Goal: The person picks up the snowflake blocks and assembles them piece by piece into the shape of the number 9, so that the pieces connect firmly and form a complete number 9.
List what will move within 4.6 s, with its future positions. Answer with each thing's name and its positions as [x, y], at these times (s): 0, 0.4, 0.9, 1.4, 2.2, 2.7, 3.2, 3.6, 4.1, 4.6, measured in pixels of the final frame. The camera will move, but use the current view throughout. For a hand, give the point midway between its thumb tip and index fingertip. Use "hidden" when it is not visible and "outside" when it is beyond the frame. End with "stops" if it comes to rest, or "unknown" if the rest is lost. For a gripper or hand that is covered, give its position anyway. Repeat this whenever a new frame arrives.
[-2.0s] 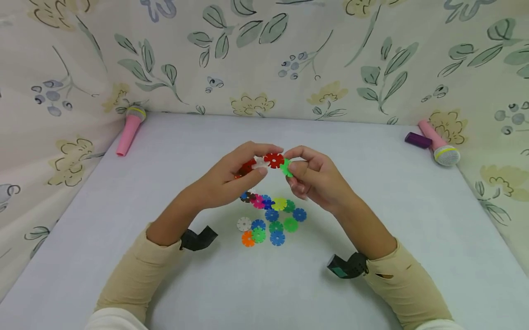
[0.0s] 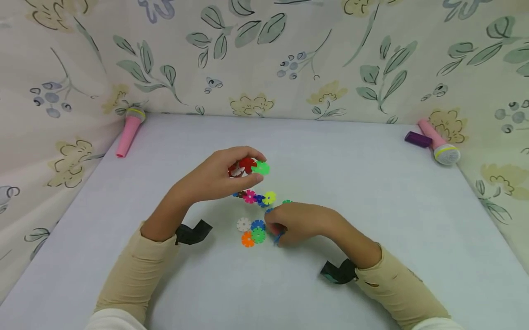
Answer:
multicolored snowflake block assembly: [246, 182] [251, 183] [255, 186] [257, 187] [262, 189] [251, 179] [251, 183] [251, 183] [263, 191] [271, 196]
light green snowflake block: [261, 169] [265, 168] [271, 172] [271, 177] [272, 179] [259, 161] [250, 164] [246, 159] [257, 167] [262, 172]
blue snowflake block: [277, 239] [285, 176] [288, 173] [286, 176] [284, 176] [270, 155] [263, 160] [262, 159] [274, 169] [279, 174]
green snowflake block: [287, 203] [287, 203] [287, 203] [287, 203] [287, 203] [287, 203] [287, 206] [289, 185] [288, 177] [287, 181]
left hand: [262, 171] [264, 171] [270, 175] [270, 181] [272, 182] [263, 161] [261, 166] [258, 162] [269, 171] [273, 179]
right hand: [277, 241] [281, 186] [287, 182] [284, 187] [282, 186] [290, 177] [286, 209] [290, 189] [288, 175] [288, 180]

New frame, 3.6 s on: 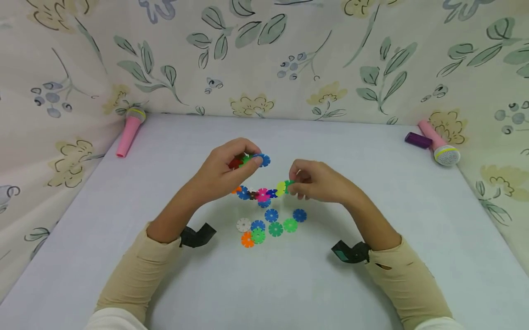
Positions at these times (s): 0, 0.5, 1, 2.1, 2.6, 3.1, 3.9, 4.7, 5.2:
multicolored snowflake block assembly: [251, 183] [263, 191] [271, 197] [257, 184] [256, 183] [262, 190] [264, 194] [255, 180] [261, 175]
light green snowflake block: [246, 159] [257, 167] [262, 172] [236, 172] [236, 171] [244, 176] [247, 180] hidden hidden
blue snowflake block: [262, 159] [274, 169] [279, 174] [247, 167] [246, 166] [255, 171] [259, 173] [236, 158] [235, 155]
green snowflake block: [288, 185] [288, 177] [287, 181] [260, 171] [259, 170] [267, 176] [270, 179] [247, 156] [242, 152]
blue snowflake block: [299, 215] [299, 215] [299, 215] [298, 214] [295, 197] [286, 178] [283, 181] [262, 152] [257, 143]
left hand: [258, 162] [269, 172] [273, 179] [264, 178] [263, 176] [271, 181] [275, 186] [257, 157] [256, 148]
right hand: [290, 189] [288, 175] [288, 180] [301, 216] [297, 200] [283, 188] [283, 191] [297, 173] [288, 174]

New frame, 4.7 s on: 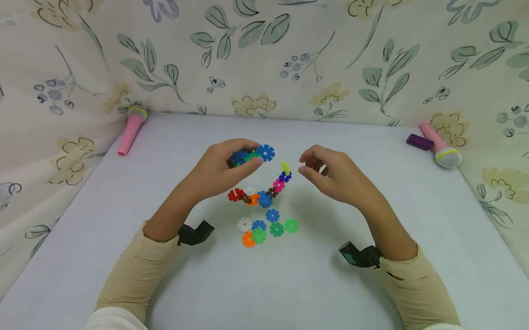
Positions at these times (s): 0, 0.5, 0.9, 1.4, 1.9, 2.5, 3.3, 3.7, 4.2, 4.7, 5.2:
multicolored snowflake block assembly: [258, 180] [263, 175] [262, 175] [252, 168] [258, 172] [267, 187] [271, 192] [262, 191] [255, 179] [258, 181] [262, 190]
blue snowflake block: [239, 158] [238, 155] [236, 154] [225, 150] [232, 159] hidden hidden hidden hidden hidden hidden
green snowflake block: [251, 156] [246, 152] [242, 149] [237, 145] [241, 158] [252, 172] [259, 176] [254, 172] [238, 165] [240, 166] [245, 172]
blue snowflake block: [265, 152] [261, 143] [259, 142] [250, 139] [256, 153] [271, 169] [281, 172] [269, 170] [248, 159] [249, 161] [256, 168]
light green snowflake block: [291, 225] [291, 225] [291, 225] [291, 225] [277, 195] [286, 176] [290, 182] [282, 176] [262, 162] [264, 165] [270, 172]
green snowflake block: [277, 229] [277, 229] [277, 229] [277, 229] [277, 229] [277, 229] [277, 229] [277, 229] [277, 229] [275, 229] [285, 175]
left hand: [260, 157] [259, 148] [257, 145] [247, 143] [256, 156] [271, 173] [281, 176] [277, 170] [265, 159] [265, 166] [271, 174]
right hand: [299, 173] [290, 174] [289, 179] [293, 225] [277, 203] [287, 175] [291, 179] [287, 170] [278, 211] [274, 233] [284, 183]

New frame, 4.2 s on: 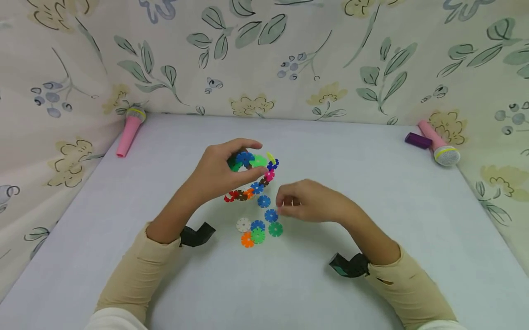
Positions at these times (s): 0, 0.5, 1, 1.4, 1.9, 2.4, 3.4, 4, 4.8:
multicolored snowflake block assembly: [252, 180] [255, 181] [260, 190] [259, 191] [262, 193] [260, 182] [272, 180] [273, 180] [246, 169]
green snowflake block: [236, 166] [237, 167] [243, 173] [244, 175] [245, 175] hidden hidden hidden hidden
blue snowflake block: [245, 159] [246, 161] [252, 168] [255, 171] [256, 170] [241, 154] [247, 161] [248, 162] [239, 146]
light green snowflake block: [259, 162] [260, 165] [267, 172] [269, 175] [269, 173] [253, 152] [260, 156] [262, 159] [252, 152]
green snowflake block: [275, 229] [274, 229] [282, 175] [283, 174] [282, 172] [268, 148] [275, 153] [276, 154] [263, 151]
left hand: [263, 160] [262, 166] [268, 174] [270, 179] [272, 178] [257, 153] [270, 155] [271, 158] [240, 149]
right hand: [276, 211] [273, 233] [281, 183] [282, 182] [281, 181] [291, 154] [292, 167] [291, 166] [265, 224]

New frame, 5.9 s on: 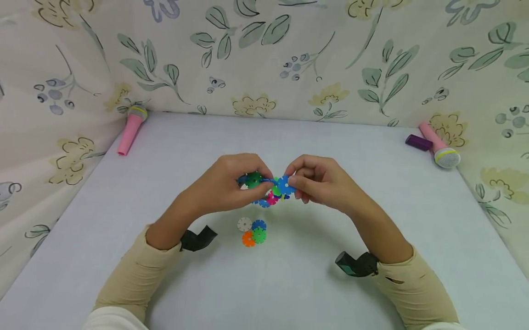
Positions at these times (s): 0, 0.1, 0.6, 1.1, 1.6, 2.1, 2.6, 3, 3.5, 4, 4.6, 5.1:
multicolored snowflake block assembly: [262, 189] [262, 189] [264, 187] [260, 182] [261, 185] [257, 185] [260, 189] [262, 189] [252, 178] [257, 180] [263, 180] [272, 185]
green snowflake block: hidden hidden hidden hidden hidden hidden hidden hidden [266, 169] [271, 169] [276, 171] [280, 180]
blue snowflake block: [285, 185] [284, 188] [283, 186] [270, 174] [271, 177] [270, 173] [273, 179] [273, 180] [258, 160] [258, 157] [263, 160] [272, 174]
light green snowflake block: [259, 236] [259, 236] [259, 236] [259, 236] [263, 241] [290, 194] [287, 179] [285, 178] [271, 158] [272, 153] [278, 157] [286, 171]
orange snowflake block: [249, 238] [249, 238] [249, 238] [249, 238] [249, 238] [249, 238] [249, 238] [249, 238] [249, 238] [259, 250] [300, 172] [302, 175]
left hand: [269, 187] [270, 191] [275, 190] [271, 180] [272, 183] [269, 178] [273, 184] [274, 184] [260, 165] [262, 158] [270, 162] [277, 178]
right hand: [288, 181] [287, 183] [286, 182] [267, 214] [262, 245] [288, 202] [286, 186] [284, 183] [259, 222] [259, 255] [301, 170] [303, 170]

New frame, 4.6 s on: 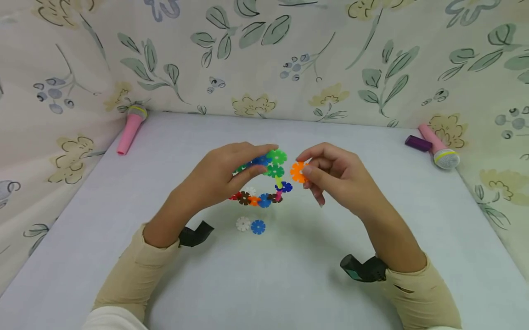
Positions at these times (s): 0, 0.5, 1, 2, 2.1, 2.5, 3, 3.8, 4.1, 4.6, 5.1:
multicolored snowflake block assembly: [262, 180] [271, 185] [277, 188] [262, 180] [263, 180] [260, 179] [253, 180] [255, 189] [254, 188] [244, 189] [248, 190]
green snowflake block: [275, 171] [280, 180] [284, 184] [273, 174] [273, 175] [272, 173] [265, 169] [271, 179] [268, 178] [258, 174] [262, 177]
blue snowflake block: [263, 160] [272, 174] [277, 179] [263, 166] [263, 167] [261, 165] [254, 159] [259, 166] [257, 164] [246, 153] [250, 158]
light green snowflake block: [278, 157] [285, 171] [288, 176] [276, 163] [276, 164] [274, 161] [267, 155] [273, 165] [271, 164] [261, 155] [264, 158]
orange snowflake block: [299, 171] [302, 175] [300, 179] [286, 164] [287, 164] [287, 163] [279, 157] [286, 166] [284, 164] [273, 156] [277, 160]
white snowflake block: hidden hidden hidden hidden hidden hidden [290, 178] [301, 164] [300, 163] [292, 155] [295, 158]
left hand: [270, 162] [276, 178] [280, 184] [270, 168] [270, 168] [268, 167] [260, 161] [268, 168] [264, 165] [253, 157] [259, 158]
right hand: [301, 170] [303, 170] [300, 173] [247, 242] [251, 240] [251, 226] [287, 179] [303, 163] [300, 162] [274, 208] [261, 231]

